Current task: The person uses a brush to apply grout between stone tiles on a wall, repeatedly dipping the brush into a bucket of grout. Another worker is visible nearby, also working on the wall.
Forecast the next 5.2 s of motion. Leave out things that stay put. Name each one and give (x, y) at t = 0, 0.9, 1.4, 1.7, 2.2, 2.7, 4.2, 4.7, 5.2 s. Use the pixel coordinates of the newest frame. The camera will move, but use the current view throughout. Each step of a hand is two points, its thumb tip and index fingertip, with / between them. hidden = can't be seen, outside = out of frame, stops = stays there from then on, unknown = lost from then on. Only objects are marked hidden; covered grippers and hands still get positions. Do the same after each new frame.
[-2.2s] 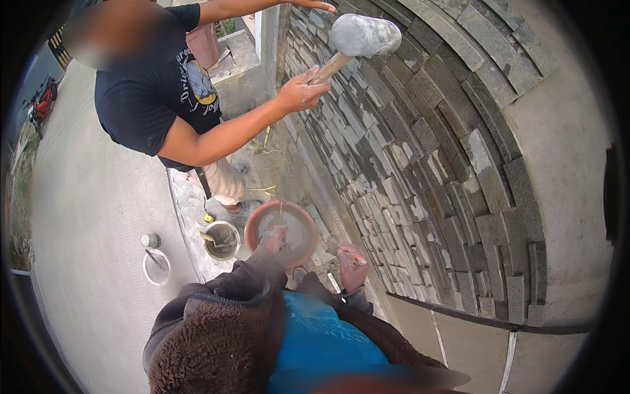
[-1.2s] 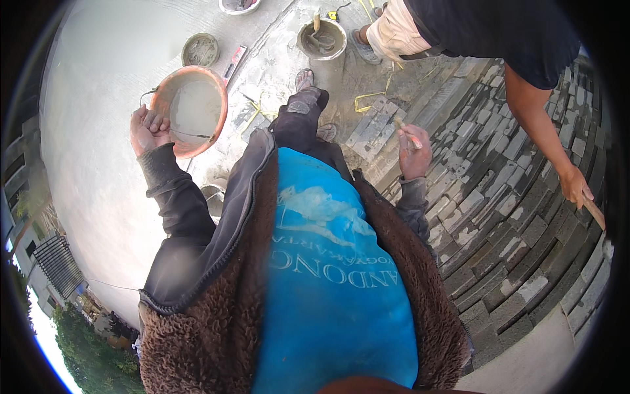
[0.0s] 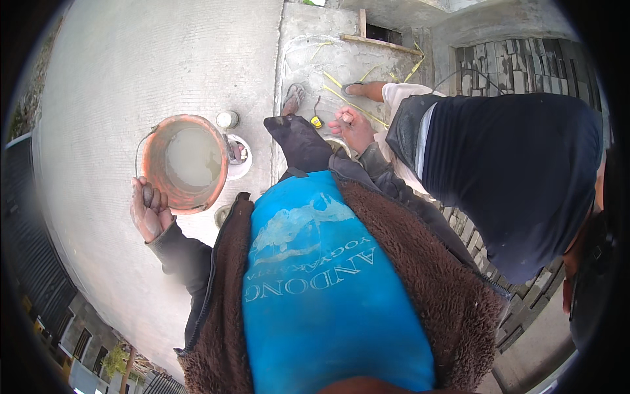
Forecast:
orange plastic bucket: (185, 164) outside outside outside (484, 7) (485, 8) (493, 0) (484, 3) (484, 8)
wooden-handled paintbrush: (346, 118) hidden hidden hidden (516, 32) hidden (561, 71) hidden (586, 92)
left hand: (133, 179)/(144, 180) outside outside outside outside/(493, 5) (492, 1)/(490, 1) outside outside/(488, 1) (492, 0)/(491, 5)
right hand: (335, 114)/(334, 116) outside outside outside (515, 22)/(513, 24) unknown

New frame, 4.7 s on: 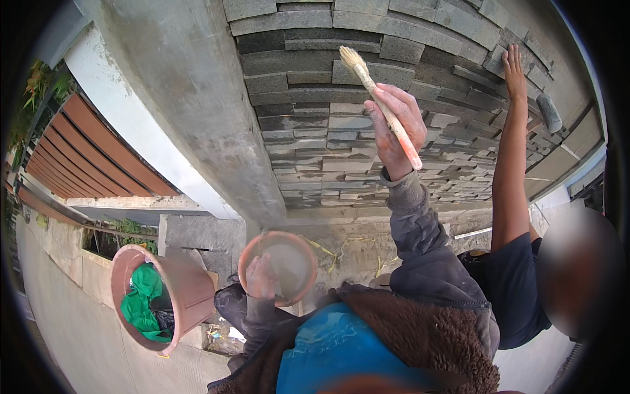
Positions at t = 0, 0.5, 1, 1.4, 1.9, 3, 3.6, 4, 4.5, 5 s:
orange plastic bucket: (280, 268) (288, 266) (280, 266) (251, 263) (226, 258) (207, 293) (270, 250) (263, 242) (264, 237) (265, 235)
wooden-handled paintbrush: (380, 104) (405, 117) (315, 222) (296, 256) (278, 252) (292, 225) (283, 232) (270, 246) (261, 237) (346, 1)
left hand: (264, 257)/(265, 254) (266, 254)/(265, 243) (235, 241)/(236, 253) (197, 234)/(206, 239) (158, 242)/(165, 245) (204, 331)/(202, 323) (258, 281)/(255, 270) (249, 272)/(245, 262) (245, 263)/(241, 255) (247, 258)/(246, 249)
right hand: (369, 105)/(380, 90) (398, 115)/(399, 107) (303, 229)/(310, 232) (278, 257)/(279, 255) (260, 255)/(262, 260) (279, 229)/(283, 228) (277, 245)/(275, 237) (270, 250)/(260, 241) (262, 245)/(253, 234) (344, 13)/outside

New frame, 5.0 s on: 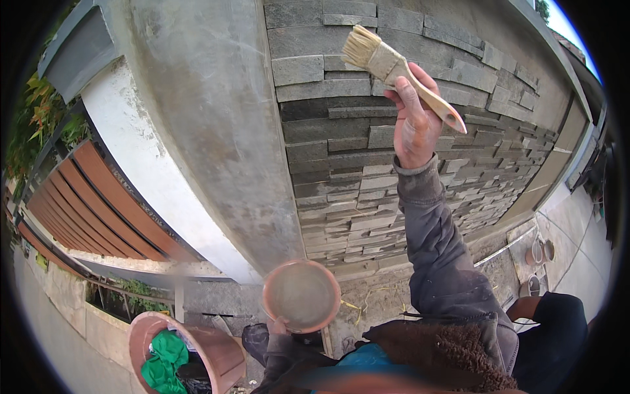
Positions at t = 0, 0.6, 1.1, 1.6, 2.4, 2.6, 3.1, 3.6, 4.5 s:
orange plastic bucket: (301, 295) (303, 292) (308, 293) (307, 292) (310, 293) (309, 295) (299, 301) (354, 308) (415, 316)
wooden-handled paintbrush: (400, 75) outside (348, 17) (307, 29) (329, 37) (307, 55) (344, 249) (399, 319) (430, 319)
left hand: (285, 320)/(283, 311) (289, 313)/(283, 302) (291, 315)/(284, 303) (292, 316)/(287, 304) (295, 316)/(291, 308) (296, 317)/(293, 309) (289, 317)/(290, 312) (338, 323)/(335, 319) (400, 317)/(398, 310)
right hand: (401, 88)/(406, 70) outside (317, 16)/(321, 8) (304, 29)/(306, 23) (302, 40)/(301, 37) (317, 25)/(316, 24) (344, 258)/(345, 254) (394, 322)/(395, 317) (429, 317)/(431, 317)

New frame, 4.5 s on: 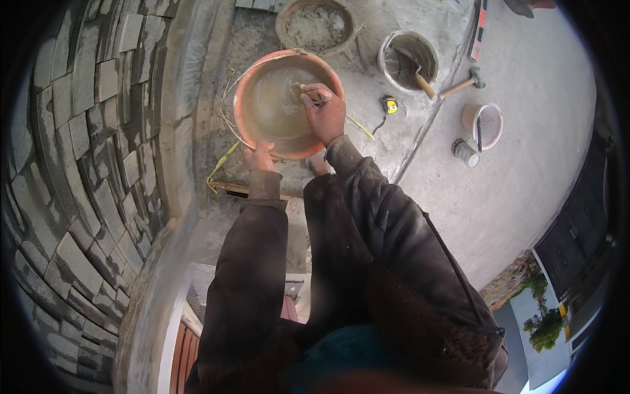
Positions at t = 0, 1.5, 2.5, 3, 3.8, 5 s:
orange plastic bucket: (287, 104) (288, 127) (267, 151) (255, 220) (201, 285) (207, 262)
wooden-handled paintbrush: (310, 94) (355, 76) (351, 34) (251, 247) (139, 386) hidden
left hand: (267, 144)/(255, 134) (273, 165)/(263, 152) (258, 191)/(248, 178) (257, 257)/(244, 243) (230, 303)/(226, 298) (239, 282)/(227, 276)
right hand: (305, 96)/(308, 90) (342, 78)/(346, 70) (330, 27)/(335, 22) (259, 250)/(244, 247) (136, 393)/(126, 382) unknown

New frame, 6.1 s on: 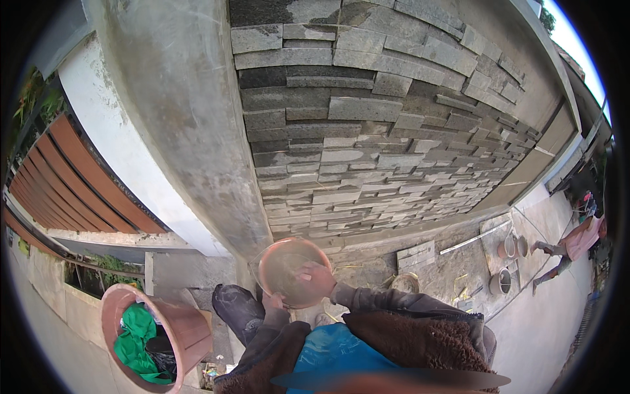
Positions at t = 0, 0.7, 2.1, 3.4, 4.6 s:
wooden-handled paintbrush: (300, 275) outside hidden hidden (309, 278)
right hand: (302, 281)/(298, 274) (382, 2)/outside unknown

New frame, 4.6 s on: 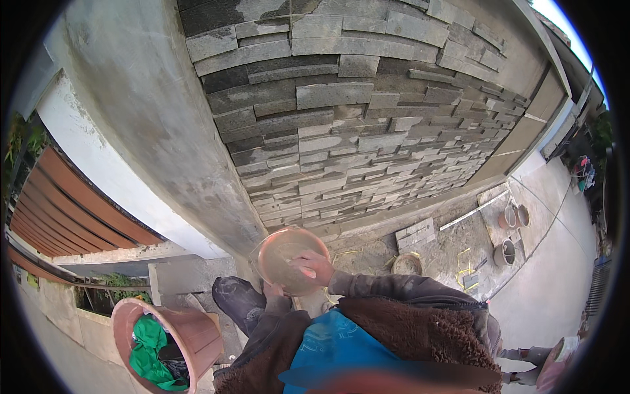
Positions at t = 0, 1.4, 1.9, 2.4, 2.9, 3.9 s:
wooden-handled paintbrush: (301, 268) (247, 29) (289, 22) outside outside (227, 50)
right hand: (301, 267)/(297, 264) (250, 36)/(242, 27) (272, 28)/(266, 19) outside outside (221, 45)/(217, 31)

